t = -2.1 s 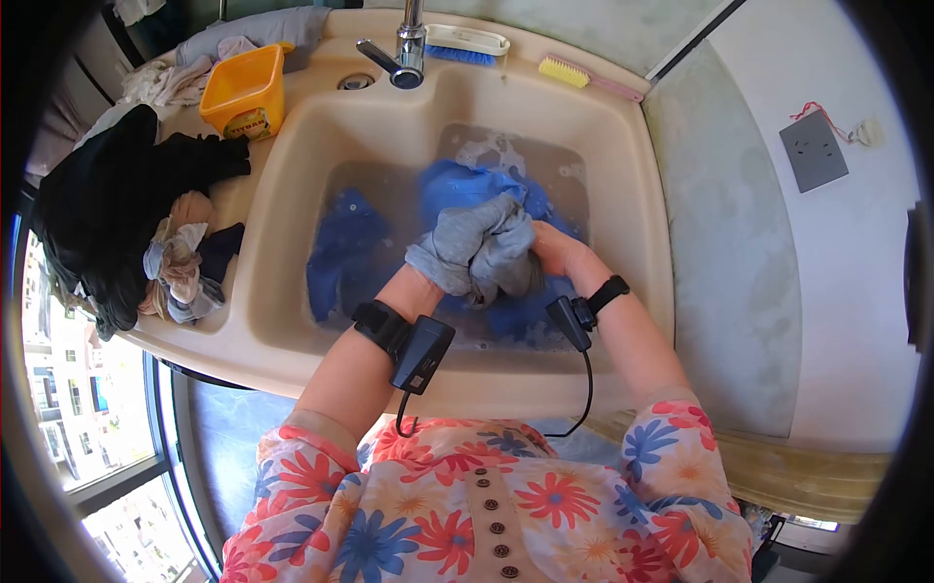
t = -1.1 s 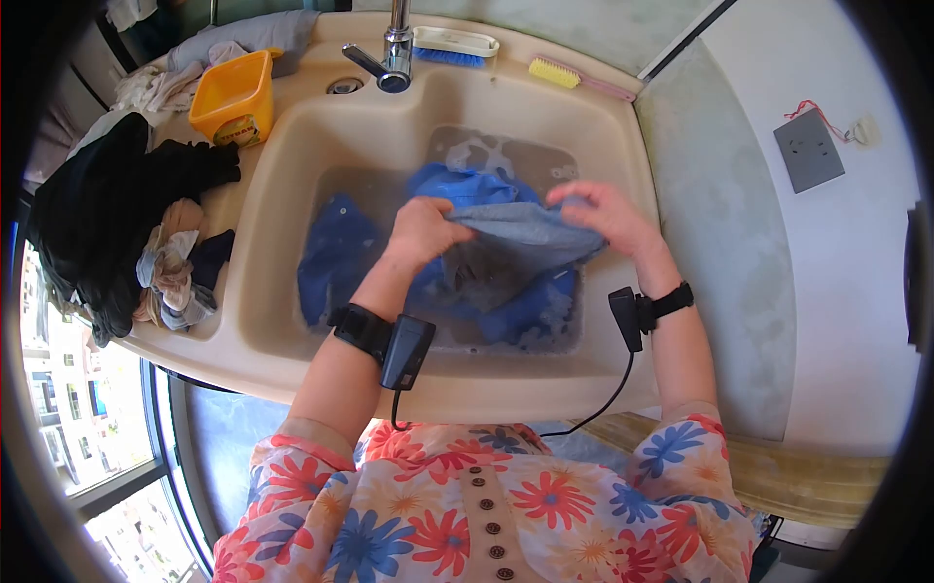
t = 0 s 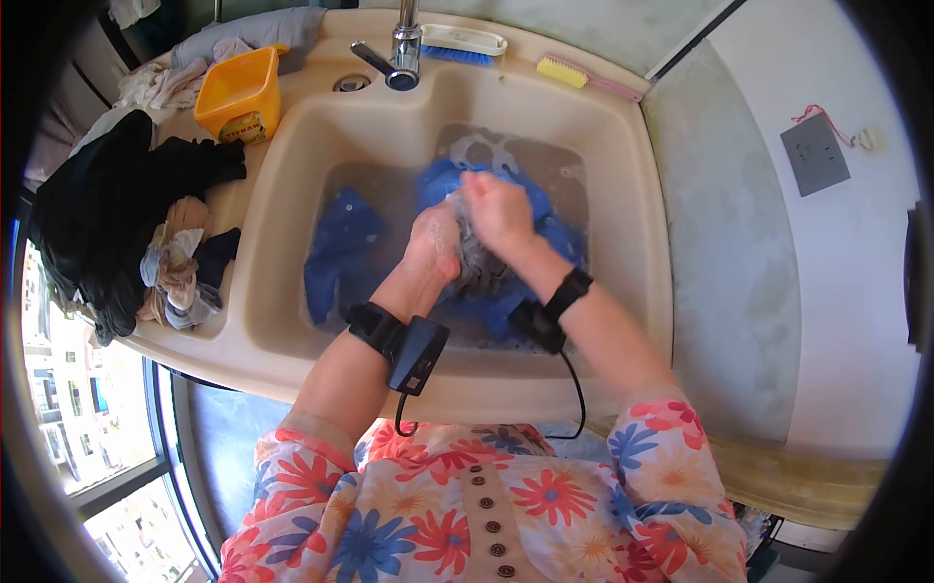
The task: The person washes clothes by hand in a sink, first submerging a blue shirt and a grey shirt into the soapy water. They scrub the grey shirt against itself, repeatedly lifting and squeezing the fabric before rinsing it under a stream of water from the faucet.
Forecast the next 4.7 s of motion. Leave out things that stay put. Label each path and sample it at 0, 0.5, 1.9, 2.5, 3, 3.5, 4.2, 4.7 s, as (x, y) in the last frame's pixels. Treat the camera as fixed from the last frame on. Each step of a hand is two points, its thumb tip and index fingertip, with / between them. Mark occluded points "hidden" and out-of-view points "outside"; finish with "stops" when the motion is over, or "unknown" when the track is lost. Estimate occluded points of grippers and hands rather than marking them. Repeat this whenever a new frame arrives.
grey shirt: (476, 257) (519, 252) (500, 228) (479, 258) (481, 267) (499, 236) (476, 259) (496, 231)
left hand: (452, 191)/(467, 200) (499, 241)/(497, 217) (477, 207)/(479, 196) (458, 198)/(471, 204) (464, 190)/(481, 201) (466, 205)/(466, 196) (448, 191)/(462, 198) (498, 223)/(479, 212)
right hand: (464, 182)/(469, 190) (543, 216)/(534, 213) (556, 204)/(555, 193) (454, 180)/(466, 198) (457, 177)/(474, 196) (562, 207)/(561, 199) (446, 173)/(456, 188) (508, 143)/(511, 161)

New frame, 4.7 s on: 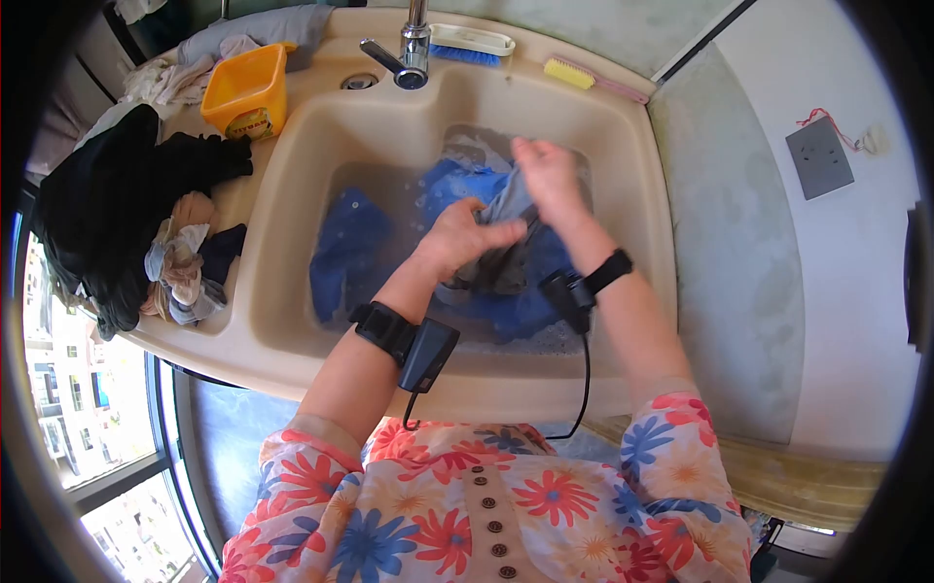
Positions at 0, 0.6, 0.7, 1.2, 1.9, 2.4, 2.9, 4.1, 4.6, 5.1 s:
grey shirt: (504, 230) (496, 220) (491, 220) (459, 264) (489, 240) (529, 214) (502, 237) (474, 266) (539, 230) (525, 220)
left hand: (506, 222)/(486, 211) (447, 168)/(459, 168) (446, 173)/(457, 168) (437, 202)/(457, 199) (469, 188)/(492, 199) (499, 248)/(486, 220) (459, 176)/(471, 179) (456, 192)/(465, 199) (492, 243)/(479, 230) (468, 178)/(468, 177)
right hand: (516, 143)/(518, 161) (545, 200)/(533, 180) (516, 193)/(502, 175) (426, 195)/(443, 204) (490, 187)/(491, 190) (564, 152)/(559, 143) (537, 262)/(531, 248) (452, 188)/(469, 194) (607, 138)/(597, 149) (608, 138)/(603, 134)

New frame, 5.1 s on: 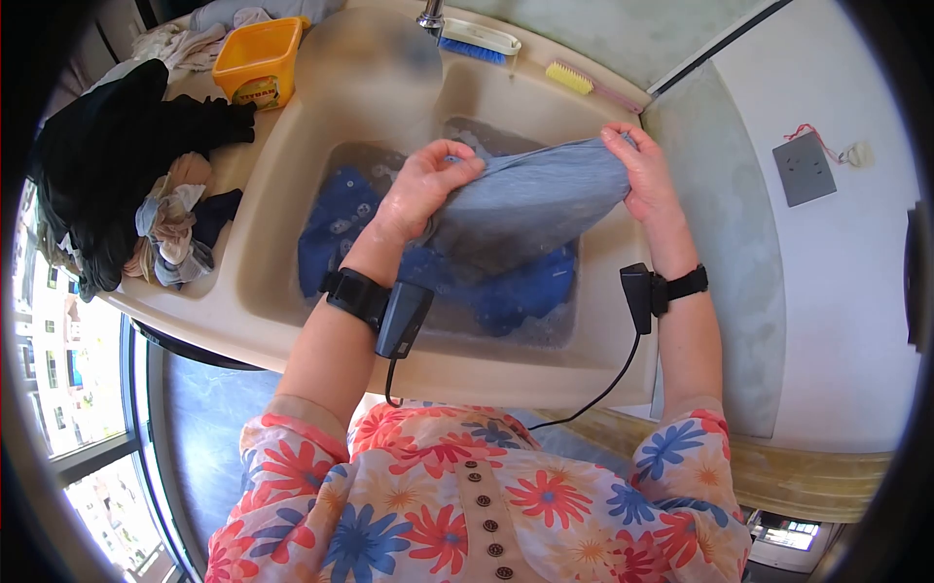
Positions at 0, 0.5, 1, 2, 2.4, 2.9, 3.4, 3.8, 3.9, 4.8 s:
grey shirt: (522, 204) (518, 196) (464, 173) (369, 180) (375, 185) (366, 177) (358, 156) (400, 196) (431, 199) (461, 233)
left hand: (471, 158)/(470, 159) (449, 134)/(468, 144) (437, 142)/(466, 148) (333, 132)/(363, 119) (342, 138)/(372, 126) (332, 130)/(354, 118) (340, 134)/(367, 124) (370, 136)/(405, 142) (412, 194)/(425, 187) (439, 164)/(451, 162)
right hand: (606, 134)/(602, 131) (603, 120)/(591, 122) (503, 58)/(487, 68) (242, 81)/(238, 50) (238, 96)/(244, 79) (282, 38)/(283, 41) (354, 203)/(346, 165) (427, 168)/(429, 175) (473, 163)/(471, 155) (461, 172)/(459, 174)

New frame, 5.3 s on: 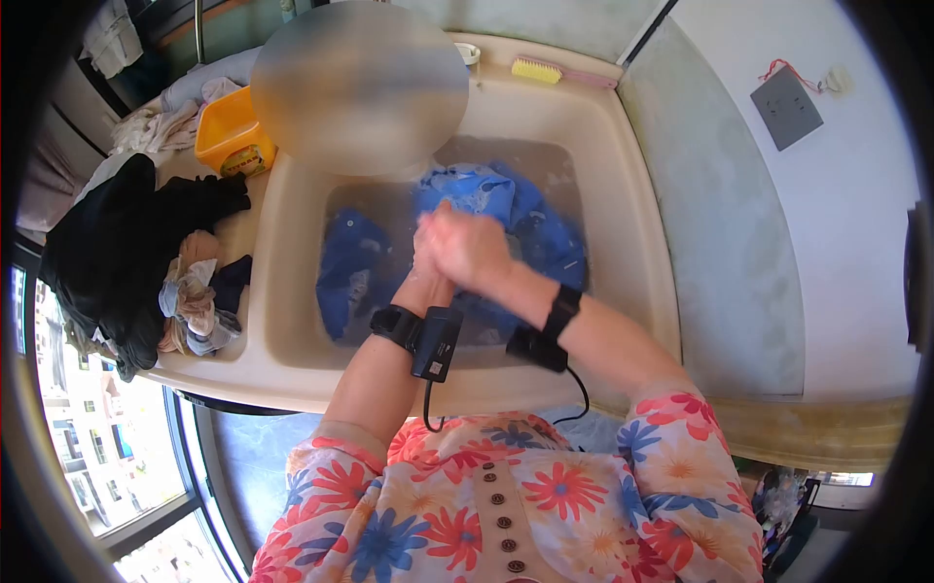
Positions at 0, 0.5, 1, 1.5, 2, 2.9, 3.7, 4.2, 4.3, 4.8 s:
grey shirt: (464, 289) (506, 241) (494, 210) (485, 226) (474, 256) (460, 277) (519, 209) (498, 222) (494, 220) (484, 260)
left hand: (440, 204)/(457, 209) (504, 216)/(497, 221) (440, 189)/(442, 182) (425, 179)/(433, 176) (453, 202)/(468, 200) (440, 207)/(458, 207) (491, 255)/(477, 230) (437, 181)/(450, 176) (446, 180)/(459, 176) (449, 195)/(464, 199)
right hand: (432, 218)/(445, 227) (503, 177)/(517, 186) (566, 188)/(555, 174) (517, 220)/(506, 206) (452, 191)/(459, 195) (436, 214)/(448, 218) (565, 113)/(557, 113) (538, 211)/(522, 198) (528, 193)/(505, 178) (443, 182)/(457, 192)

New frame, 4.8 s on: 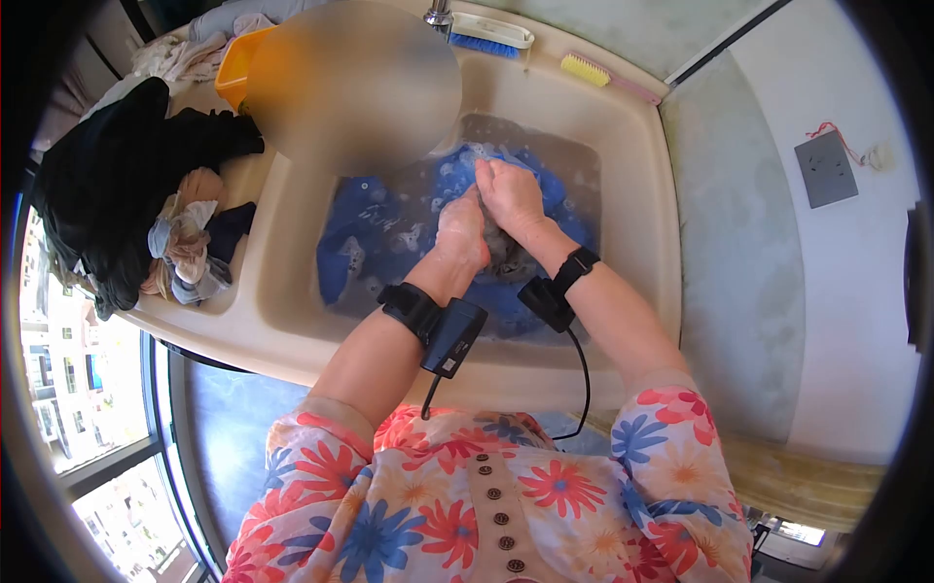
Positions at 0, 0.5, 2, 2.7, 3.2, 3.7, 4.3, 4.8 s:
grey shirt: (504, 251) hidden (490, 255) (484, 220) (531, 201) (492, 207) (491, 227) (490, 243)
left hand: (480, 177)/(494, 184) (467, 185)/(487, 186) (471, 190)/(485, 195) (458, 144)/(466, 148) (478, 185)/(476, 177) (459, 157)/(470, 157) (451, 184)/(467, 182) (474, 193)/(483, 199)
right hand: (477, 162)/(487, 175) (445, 205)/(465, 215) (466, 174)/(481, 186) (526, 230)/(512, 205) (596, 160)/(584, 149) (527, 178)/(516, 158) (445, 183)/(456, 195) (475, 178)/(484, 191)

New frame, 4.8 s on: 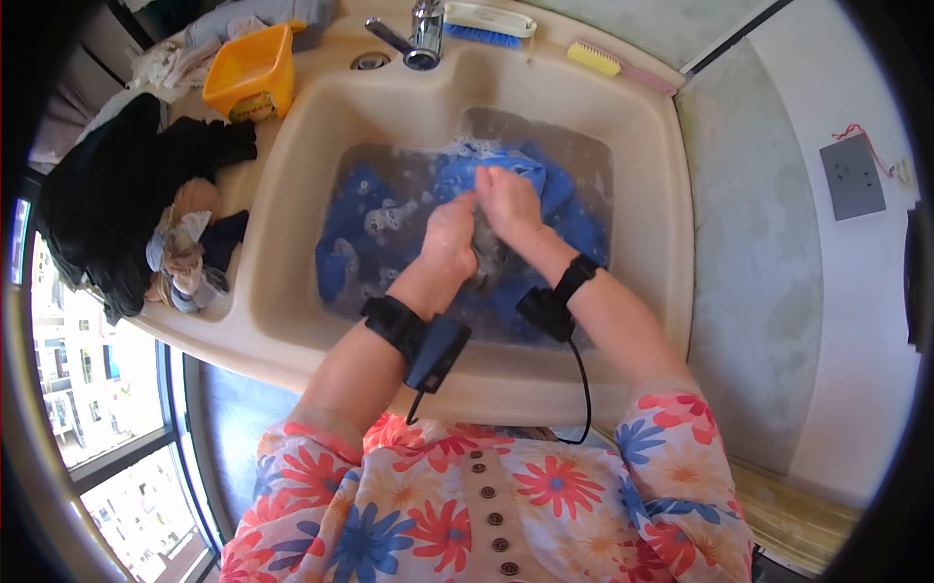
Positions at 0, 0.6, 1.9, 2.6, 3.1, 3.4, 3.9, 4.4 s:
grey shirt: (487, 248) (510, 181) (501, 215) (460, 267) (490, 233) (511, 253) (493, 219) (505, 206)
left hand: (471, 194)/(481, 200) (491, 189)/(473, 161) (478, 203)/(473, 183) (437, 179)/(454, 178) (479, 175)/(489, 185) (497, 220)/(496, 213) (475, 180)/(476, 168) (447, 154)/(454, 147)
right hand: (470, 180)/(481, 193) (538, 192)/(552, 182) (560, 213)/(551, 194) (421, 193)/(432, 197) (483, 175)/(494, 186) (533, 221)/(529, 228) (560, 247)/(564, 237) (574, 164)/(565, 148)

